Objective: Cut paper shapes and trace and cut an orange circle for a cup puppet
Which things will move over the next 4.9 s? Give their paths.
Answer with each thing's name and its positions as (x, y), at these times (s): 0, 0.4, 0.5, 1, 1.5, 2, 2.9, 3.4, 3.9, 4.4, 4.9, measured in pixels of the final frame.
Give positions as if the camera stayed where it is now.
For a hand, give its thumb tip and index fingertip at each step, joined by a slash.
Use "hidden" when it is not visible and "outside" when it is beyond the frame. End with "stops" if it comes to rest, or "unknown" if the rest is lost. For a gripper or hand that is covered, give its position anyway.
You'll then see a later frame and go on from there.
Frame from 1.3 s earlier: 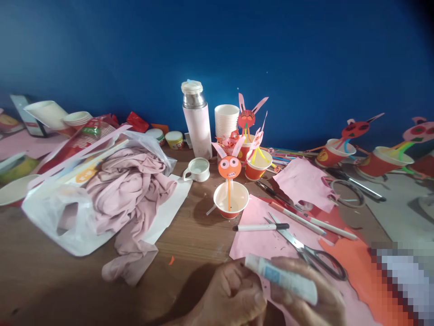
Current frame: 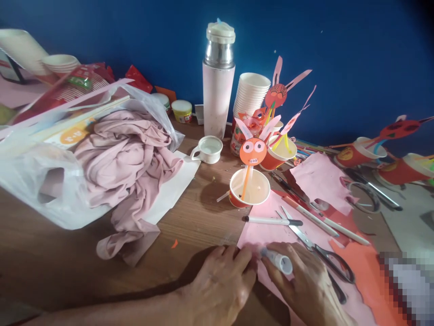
white glue stick: (277, 260) (278, 264) (276, 263) (279, 260) (279, 257) (278, 255) (279, 256) (286, 247) (287, 262) (289, 272) (292, 274)
left hand: (244, 285)/(255, 266) (242, 288)/(255, 262) (243, 287)/(255, 265) (241, 286)/(253, 270) (242, 283)/(253, 266) (244, 285)/(252, 270) (244, 280)/(251, 266) (237, 278)/(251, 270) (238, 268)/(252, 270) (232, 279)/(260, 264) (238, 277)/(255, 275)
right hand: (268, 254)/(267, 253) (271, 257)/(267, 259) (269, 256)/(265, 257) (281, 258)/(267, 258) (275, 254)/(267, 256) (272, 252)/(270, 254) (276, 254)/(275, 263) (283, 240)/(283, 256) (288, 275)/(277, 267) (288, 280)/(283, 275) (297, 280)/(289, 277)

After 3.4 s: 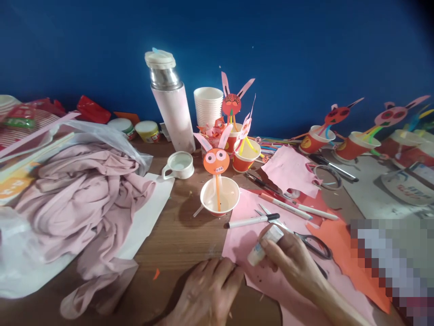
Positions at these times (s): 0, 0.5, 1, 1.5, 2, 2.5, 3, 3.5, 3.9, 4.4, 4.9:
white glue stick: (265, 245) (266, 260) (270, 269) (272, 272) (271, 269) (281, 256) (261, 257) (247, 259) (242, 256) (245, 258) (245, 252)
left hand: (228, 290)/(240, 278) (224, 281)/(239, 279) (223, 293)/(246, 269) (228, 290)/(243, 283) (226, 291)/(248, 277) (225, 294)/(244, 279) (226, 292)/(230, 270) stops
right hand: (261, 240)/(264, 255) (268, 273)/(256, 269) (271, 278)/(265, 275) (277, 275)/(270, 275) (272, 274)/(267, 272) (282, 255)/(277, 256) (260, 257)/(253, 251) (253, 267)/(238, 256) (239, 258)/(235, 254) (239, 261)/(238, 257) (240, 254)/(240, 252)

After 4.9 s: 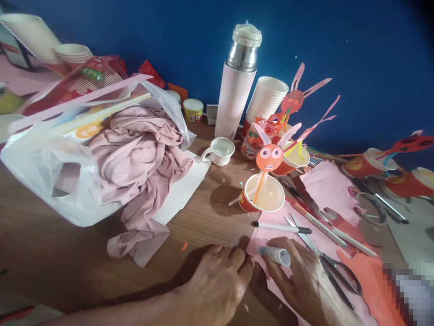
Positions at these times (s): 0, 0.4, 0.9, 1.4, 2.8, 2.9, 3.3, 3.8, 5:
white glue stick: (275, 254) (272, 259) (272, 259) (272, 257) (298, 243) (304, 247) (306, 269) (305, 260) (318, 257)
small pink paper cutout with black marks: hidden hidden hidden hidden hidden hidden hidden (268, 275) (261, 249)
left hand: (242, 284)/(250, 264) (241, 284)/(251, 263) (242, 283)/(251, 261) (239, 283)/(251, 264) (241, 277)/(253, 266) (244, 268)/(257, 276) (264, 269)/(271, 272) (258, 272)/(260, 279) (258, 250)/(258, 261)
right hand: (269, 254)/(268, 252) (265, 258)/(265, 261) (270, 257)/(268, 259) (267, 257)/(269, 262) (301, 235)/(293, 249) (309, 238)/(295, 247) (309, 260)/(297, 269) (310, 250)/(300, 262) (326, 249)/(309, 254)

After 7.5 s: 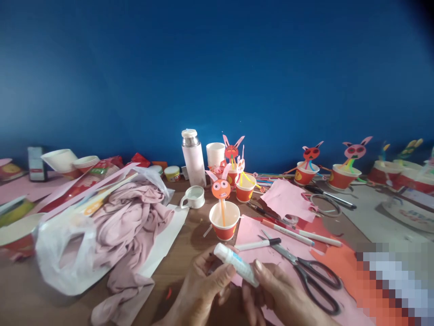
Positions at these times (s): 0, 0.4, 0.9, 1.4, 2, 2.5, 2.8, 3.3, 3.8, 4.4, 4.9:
white glue stick: (237, 264) (236, 261) (236, 258) (236, 258) (239, 257) (238, 259) (236, 260) (237, 261) (247, 255) (247, 266) (247, 265)
left hand: (235, 264)/(237, 260) (231, 258)/(232, 258) (231, 258)/(231, 263) (230, 257)/(231, 261) (232, 256)/(232, 264) (231, 255)/(234, 261) (230, 258)/(234, 261) (231, 259)/(235, 261) (229, 253)/(235, 255) (219, 243)/(227, 250) (221, 249)/(224, 254)
right hand: (251, 257)/(254, 315) (243, 277)/(250, 290) (244, 272)/(253, 283) (245, 268)/(251, 281) (248, 270)/(254, 286) (241, 273)/(251, 285) (247, 263)/(253, 296) (247, 269)/(252, 295) (250, 259)/(247, 259) (255, 277)/(250, 264) (256, 275)/(250, 259)

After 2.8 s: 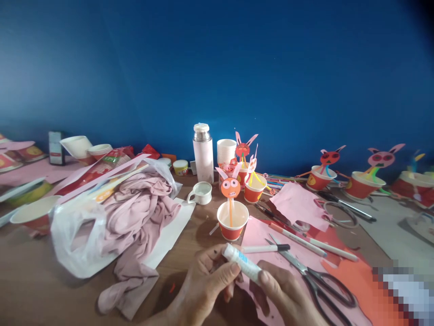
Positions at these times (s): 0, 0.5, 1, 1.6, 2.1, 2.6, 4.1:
white glue stick: (243, 264) (244, 265) (255, 260) (255, 271) (255, 271) (253, 278) (192, 250)
translucent glue stick cap: hidden hidden hidden (231, 262) (232, 263) (233, 270) (191, 242)
left hand: (240, 263)/(242, 265) (240, 264)/(243, 266) (239, 258)/(243, 259) (227, 245)/(234, 253) (229, 252)/(231, 257) (233, 258)/(237, 263) (181, 253)/(191, 237)
right hand: (257, 270)/(261, 305) (257, 276)/(259, 303) (260, 266)/(255, 264) (264, 285)/(258, 270) (266, 284)/(259, 266) unknown

